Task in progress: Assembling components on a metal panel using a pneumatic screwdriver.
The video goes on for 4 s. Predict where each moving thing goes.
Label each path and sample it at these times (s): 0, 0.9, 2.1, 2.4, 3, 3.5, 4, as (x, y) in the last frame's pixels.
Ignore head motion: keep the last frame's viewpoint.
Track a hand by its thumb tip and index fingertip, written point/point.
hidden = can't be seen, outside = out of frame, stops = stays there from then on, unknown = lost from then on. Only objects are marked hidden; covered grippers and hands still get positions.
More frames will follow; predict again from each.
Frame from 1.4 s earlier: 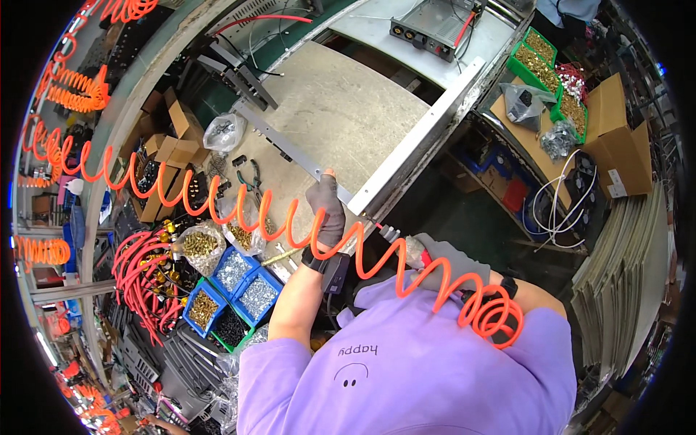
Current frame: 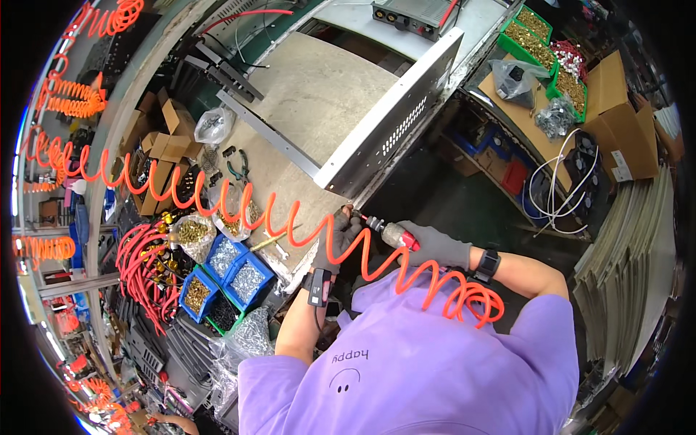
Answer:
pneumatic screwdriver: (396, 235) (402, 239) (400, 233) (392, 228) (388, 224) (398, 219) (394, 219)
left hand: (347, 213)/(352, 208) (349, 218)/(358, 216) (355, 210)/(361, 207) (333, 209)/(324, 204) (341, 200)/(317, 178) (357, 193)/(330, 173) (358, 194)/(330, 172)
right hand: (404, 260)/(397, 233) (413, 262)/(402, 234) (406, 255)/(397, 222) (397, 246)/(393, 218) (391, 242)/(390, 215) (401, 236)/(401, 210) (398, 232)/(398, 211)

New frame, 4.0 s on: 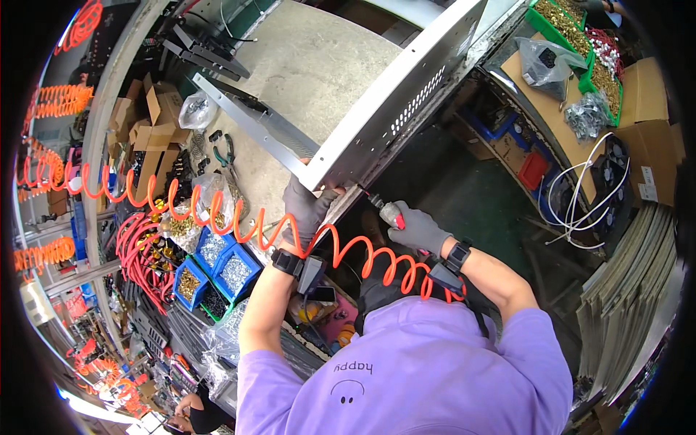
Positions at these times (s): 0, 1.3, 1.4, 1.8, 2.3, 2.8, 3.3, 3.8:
pneumatic screwdriver: (390, 214) (406, 222) (406, 222) (406, 226) (402, 227) (394, 220) stops
left hand: (345, 192)/(315, 164) (359, 203)/(365, 191) (358, 202)/(364, 191) (353, 198)/(359, 191) (351, 199)/(356, 190) (324, 190)/(326, 184) (305, 179)/(304, 161) (306, 176)/(308, 165)
right hand: (393, 230)/(396, 206) (407, 246)/(408, 215) (407, 246)/(408, 215) (408, 249)/(408, 215) (404, 251)/(404, 216) (396, 244)/(397, 209) (393, 241)/(398, 205) (390, 241)/(395, 209)

